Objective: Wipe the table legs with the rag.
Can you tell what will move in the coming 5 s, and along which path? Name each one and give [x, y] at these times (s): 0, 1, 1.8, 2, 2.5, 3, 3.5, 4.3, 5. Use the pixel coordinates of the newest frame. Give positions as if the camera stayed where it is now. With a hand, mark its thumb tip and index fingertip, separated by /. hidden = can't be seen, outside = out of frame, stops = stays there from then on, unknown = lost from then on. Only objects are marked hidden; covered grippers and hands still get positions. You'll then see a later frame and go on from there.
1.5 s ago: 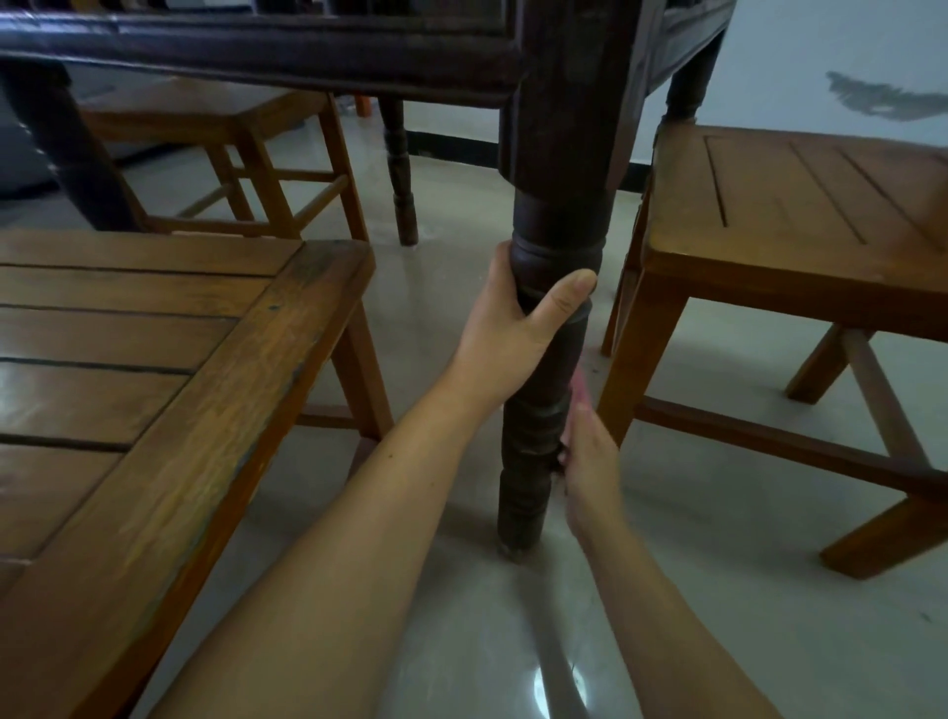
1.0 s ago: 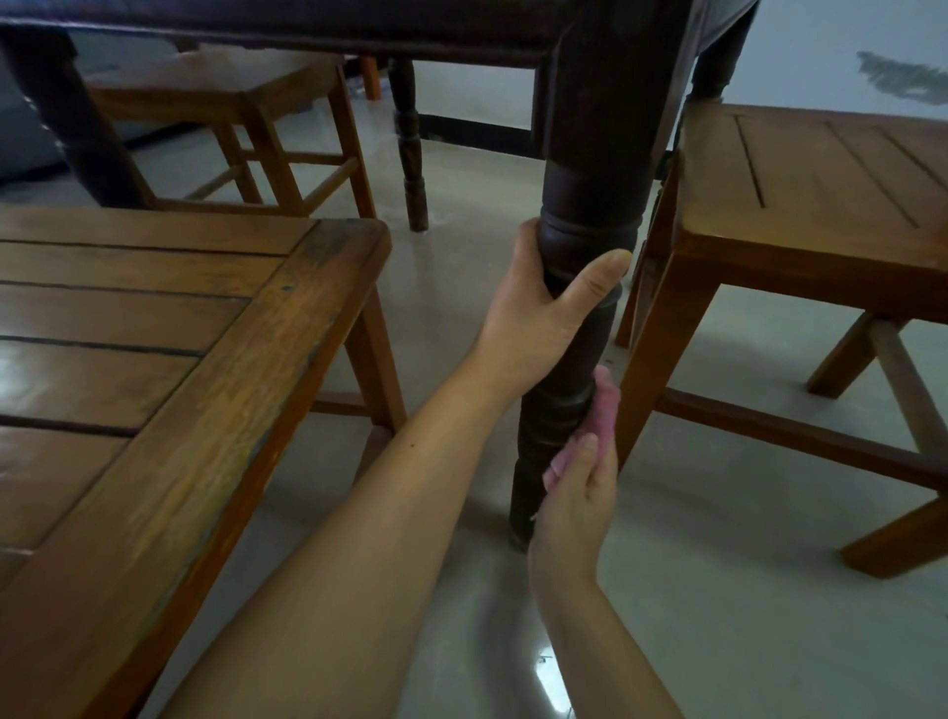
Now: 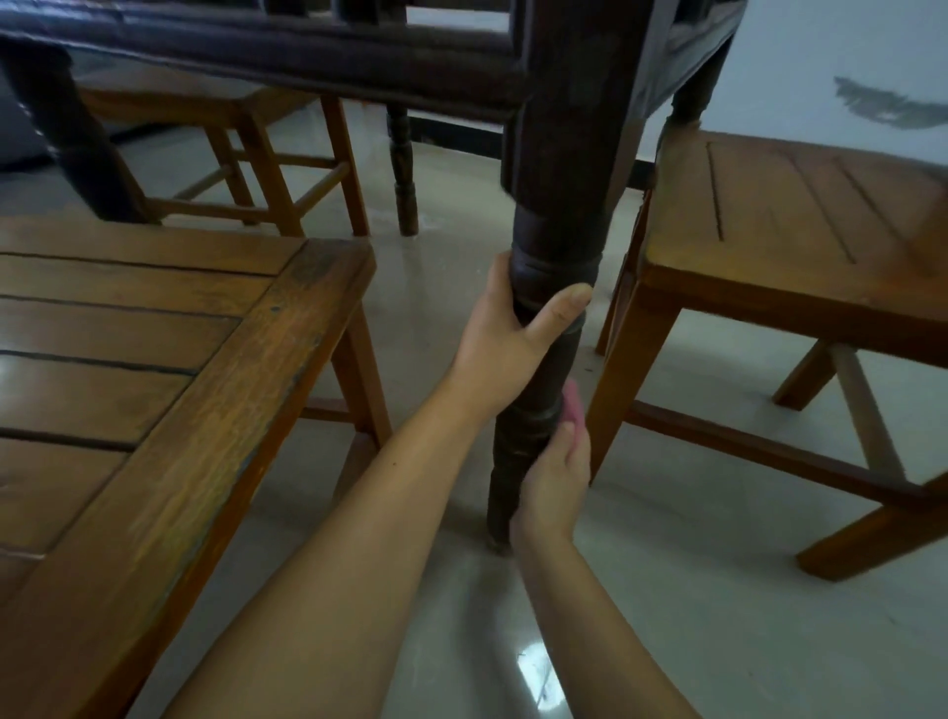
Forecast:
pink rag: [572, 403] hidden hidden hidden hidden outside outside outside [34, 166]

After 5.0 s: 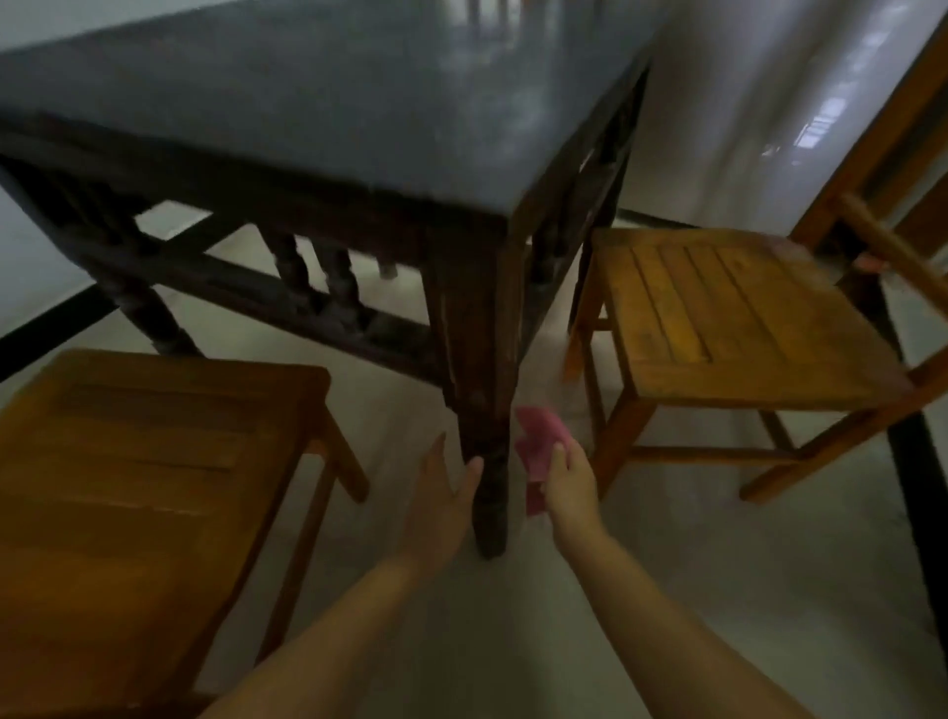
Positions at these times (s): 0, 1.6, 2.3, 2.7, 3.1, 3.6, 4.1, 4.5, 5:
pink rag: [538, 445] [511, 532] [469, 540] [499, 540] [532, 540] [510, 515] [517, 494] [510, 484] [513, 530]
left hand: [484, 452]/[459, 422] [507, 430]/[481, 396] stops
right hand: [556, 442]/[548, 429] [507, 520]/[504, 503] [457, 548]/[467, 540] unknown

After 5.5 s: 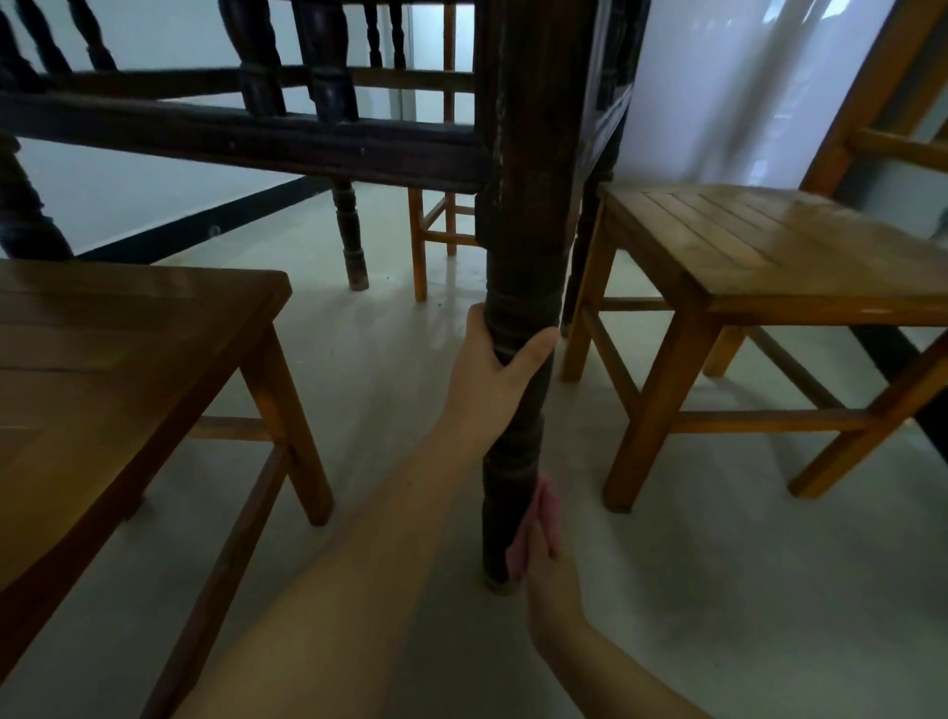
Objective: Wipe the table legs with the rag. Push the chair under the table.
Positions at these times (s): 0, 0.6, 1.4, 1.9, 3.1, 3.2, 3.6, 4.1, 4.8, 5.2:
pink rag: [538, 526] [625, 403] outside outside outside stops
wooden chair with smooth seat: [111, 400] [111, 400] [111, 400] [111, 400] outside outside outside outside [250, 393] [250, 393]
left hand: [554, 326]/[509, 293] [503, 319]/[467, 284] outside outside unknown
right hand: [538, 505]/[536, 485] [658, 303]/[640, 243] outside outside unknown

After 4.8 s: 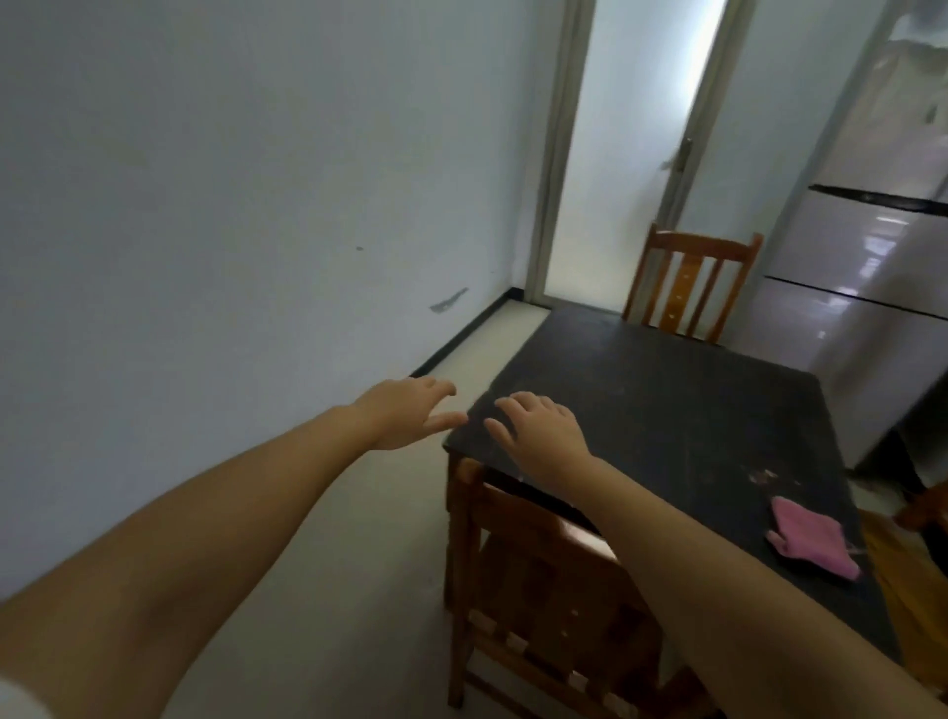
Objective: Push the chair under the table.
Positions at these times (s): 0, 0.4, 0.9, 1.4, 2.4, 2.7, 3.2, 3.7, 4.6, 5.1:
wooden chair with dotted backrest: [686, 289] [686, 289] [686, 289] [686, 289] [686, 289] [686, 289] [686, 289] [683, 285] [671, 288] [667, 301]
left hand: [466, 416]/[456, 387] [292, 374]/[289, 346] [329, 308]/[339, 302] [392, 258]/[392, 251] [536, 204]/[540, 203] [580, 208]/[585, 208] [668, 221]/[682, 223] [713, 242]/[733, 240] [700, 248]/[710, 256] [697, 262]/[708, 270]
right hand: [488, 420]/[494, 398] [342, 376]/[353, 357] [377, 323]/[387, 317] [426, 269]/[434, 268] [564, 222]/[571, 224] [602, 222]/[611, 223] [681, 215]/[695, 214] [705, 249]/[718, 251] [680, 246]/[665, 247] [674, 259]/[657, 260]

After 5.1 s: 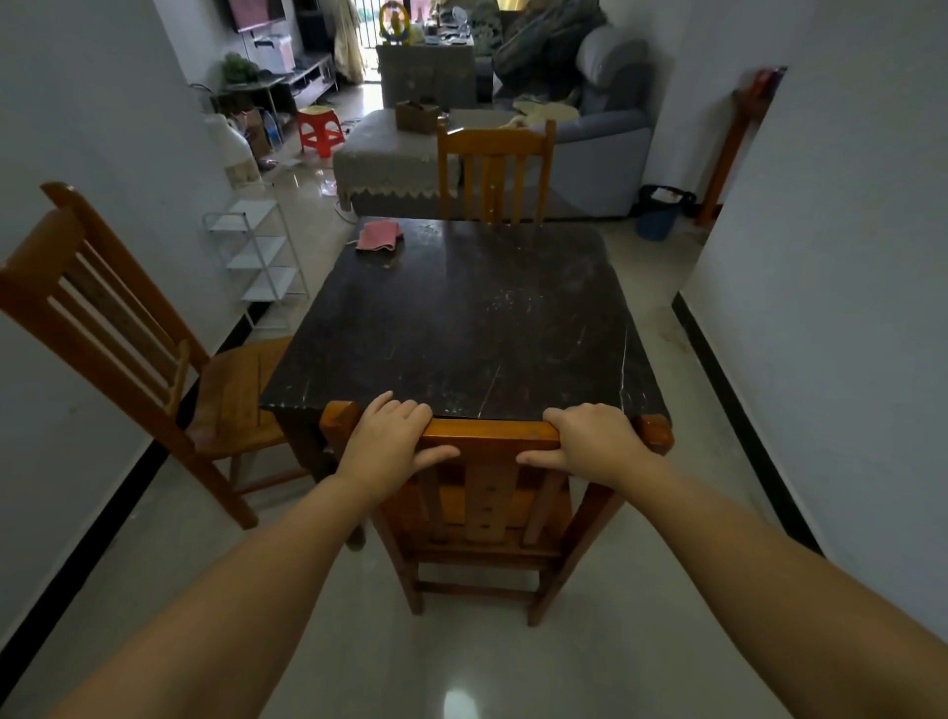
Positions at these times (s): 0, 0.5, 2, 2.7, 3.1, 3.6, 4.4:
wooden chair with dotted backrest: [489, 497] [489, 482] hidden hidden [525, 540] stops
wooden chair with slatted seat: [170, 371] [170, 371] [170, 371] [158, 347] [169, 345] [225, 328] [250, 334]
left hand: [458, 444]/[428, 431] [455, 426]/[429, 413] outside [49, 246]/[78, 221] [73, 256]/[90, 244] [149, 238]/[167, 227] [166, 218]/[191, 219]
right hand: [514, 452]/[552, 434] [496, 423]/[517, 410] outside/[12, 230] [23, 270]/[65, 259] [39, 273]/[55, 264] [111, 254]/[146, 243] [160, 227]/[174, 245]

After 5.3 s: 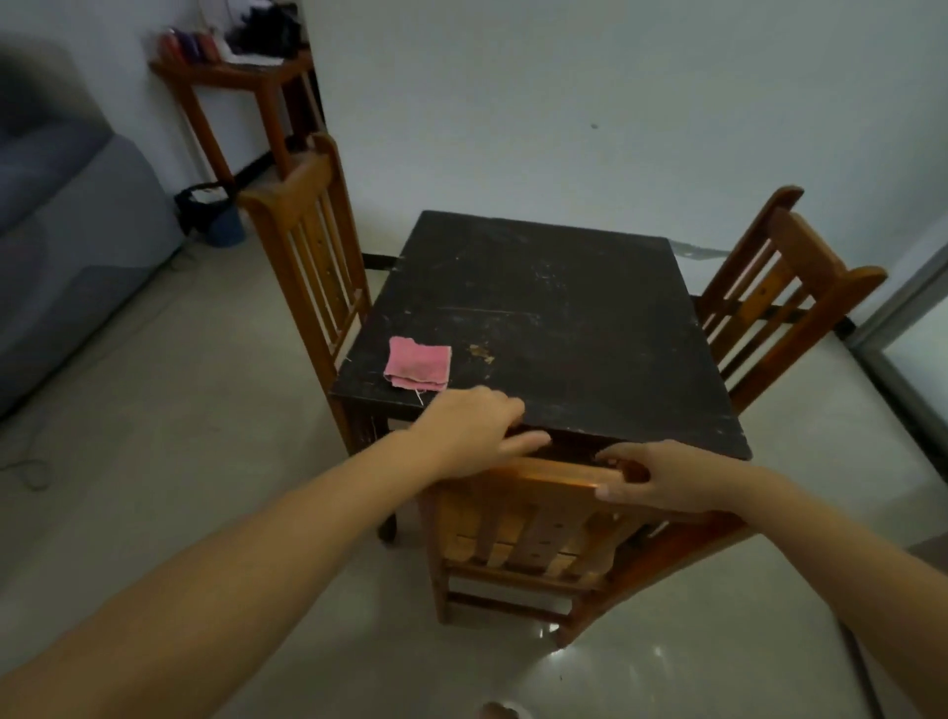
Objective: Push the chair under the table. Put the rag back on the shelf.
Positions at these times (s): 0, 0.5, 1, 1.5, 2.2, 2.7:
pink rag: [418, 363] [412, 364] [422, 374] [189, 347] outside outside
wooden chair with slatted seat: [541, 526] [492, 519] [492, 519] hidden hidden hidden
left hand: [550, 431]/[514, 424] [361, 374]/[353, 358] [369, 382]/[366, 365] [96, 386]/[96, 387] outside outside
right hand: [588, 485]/[587, 466] [406, 341]/[423, 333] [401, 370]/[405, 344] [179, 342]/[160, 329] outside outside

